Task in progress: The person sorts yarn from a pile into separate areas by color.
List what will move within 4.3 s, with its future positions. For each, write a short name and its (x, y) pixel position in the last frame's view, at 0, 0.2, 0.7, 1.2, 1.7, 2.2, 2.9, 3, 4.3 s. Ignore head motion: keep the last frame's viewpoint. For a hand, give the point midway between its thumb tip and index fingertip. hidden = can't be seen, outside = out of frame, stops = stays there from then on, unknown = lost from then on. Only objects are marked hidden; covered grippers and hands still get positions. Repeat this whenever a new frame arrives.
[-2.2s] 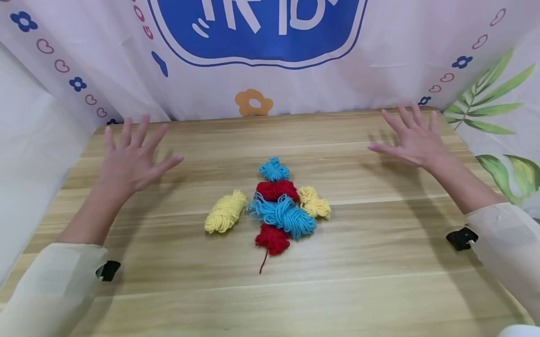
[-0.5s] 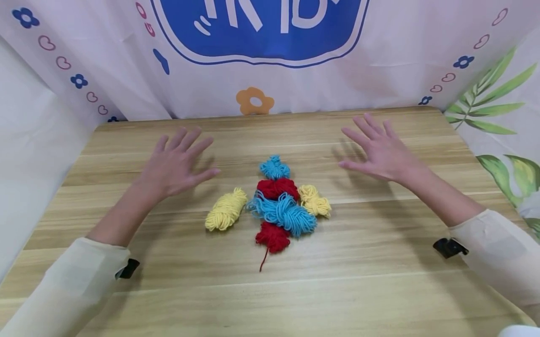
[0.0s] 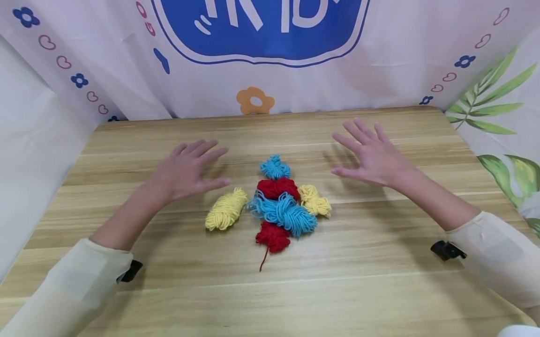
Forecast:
large yellow yarn bundle: (226, 210) (226, 210) (226, 210) (226, 210) (227, 208) (226, 206) (224, 200) (224, 199) (193, 176)
left hand: (221, 165) (226, 170) (231, 179) (233, 194) (232, 204) (229, 204) (226, 197) (226, 196) (194, 172)
right hand: (325, 152) (322, 155) (317, 160) (314, 161) (314, 163) (311, 167) (307, 172) (306, 173) (303, 190)

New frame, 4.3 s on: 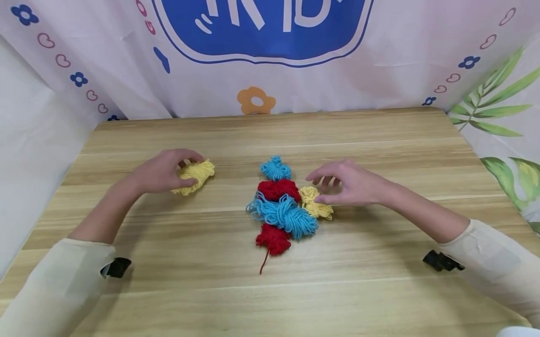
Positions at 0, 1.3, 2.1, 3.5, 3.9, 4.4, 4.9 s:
large yellow yarn bundle: (193, 177) (163, 170) (161, 176) (161, 182) stops
small yellow yarn bundle: (316, 204) (316, 206) (320, 205) (284, 174) (259, 174) (231, 182) (218, 178)
left hand: (194, 172) (165, 165) (162, 171) (161, 176) (158, 176) stops
right hand: (304, 192) (306, 197) (312, 194) (282, 161) (258, 162) (231, 170) (217, 166)

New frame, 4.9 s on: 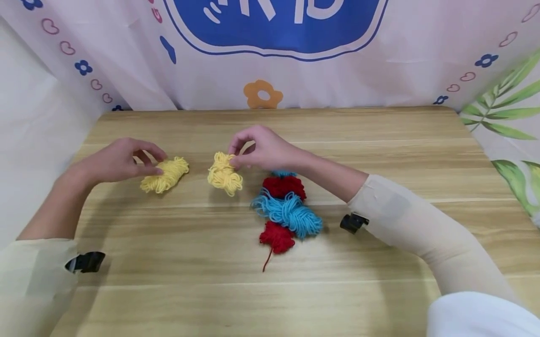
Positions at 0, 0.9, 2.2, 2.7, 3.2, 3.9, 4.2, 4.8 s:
small yellow yarn bundle: (224, 174) (210, 173) (198, 174) (194, 175) (190, 177) (189, 177) (189, 177) (199, 178)
right hand: (224, 162) (209, 160) (200, 163) (196, 164) (194, 167) (193, 166) (194, 167) (200, 165)

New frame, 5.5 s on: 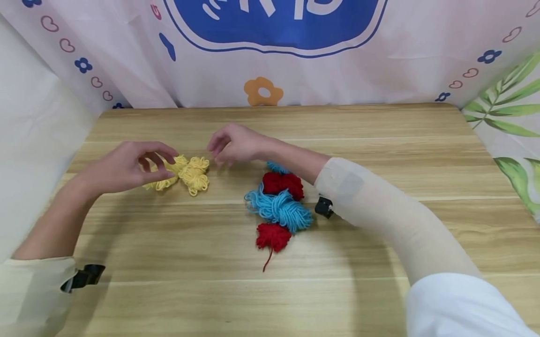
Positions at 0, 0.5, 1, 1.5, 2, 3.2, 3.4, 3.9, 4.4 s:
small blue yarn bundle: (278, 167) (278, 167) (278, 167) (278, 167) (278, 167) (287, 162) (287, 162) (288, 161) (290, 155)
left hand: (169, 168) (183, 166) (195, 165) (205, 164) (207, 164) (211, 168) (217, 168) (228, 170) (235, 175)
right hand: (207, 157) (227, 153) (245, 148) (260, 153) (269, 158) (281, 155) (285, 155) (289, 153) (293, 147)

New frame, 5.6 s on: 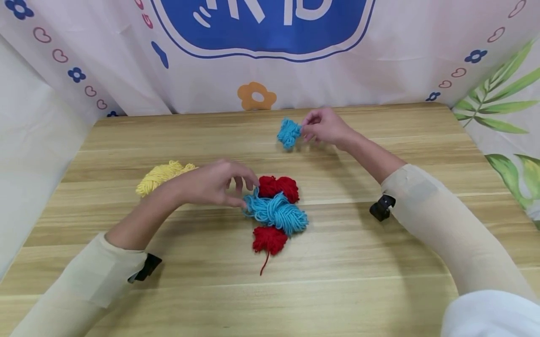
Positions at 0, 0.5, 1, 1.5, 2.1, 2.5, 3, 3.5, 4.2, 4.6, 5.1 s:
small blue yarn bundle: (289, 134) (292, 128) (293, 124) stops
large blue yarn bundle: (277, 213) (277, 213) (277, 213) (278, 212) (278, 212) (279, 212) (279, 211) (282, 208) (285, 200) (282, 190) (279, 173)
left hand: (245, 199) (250, 204) (252, 207) (252, 208) (252, 207) (256, 206) (259, 204) (262, 200) (262, 189) (260, 179) (254, 163)

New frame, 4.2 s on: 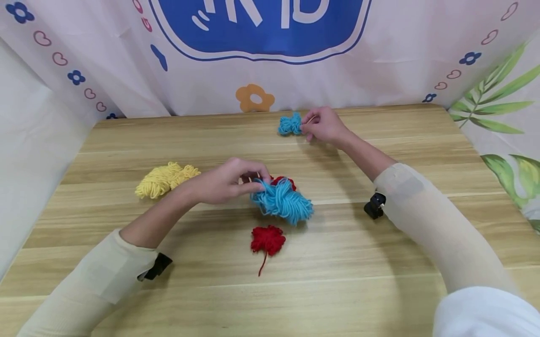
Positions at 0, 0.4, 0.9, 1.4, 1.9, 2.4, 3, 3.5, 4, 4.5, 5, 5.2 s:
large blue yarn bundle: (283, 200) (280, 191) (277, 174) (274, 161) (271, 154) (268, 146) (267, 138) stops
left hand: (260, 190) (258, 179) (252, 164) (249, 154) (248, 148) (245, 140) (246, 133) stops
right hand: (294, 126) (296, 129) (299, 133) (299, 138) (296, 146) (297, 151) (296, 154) (296, 157) (290, 164) (286, 172) (281, 183) (281, 185)

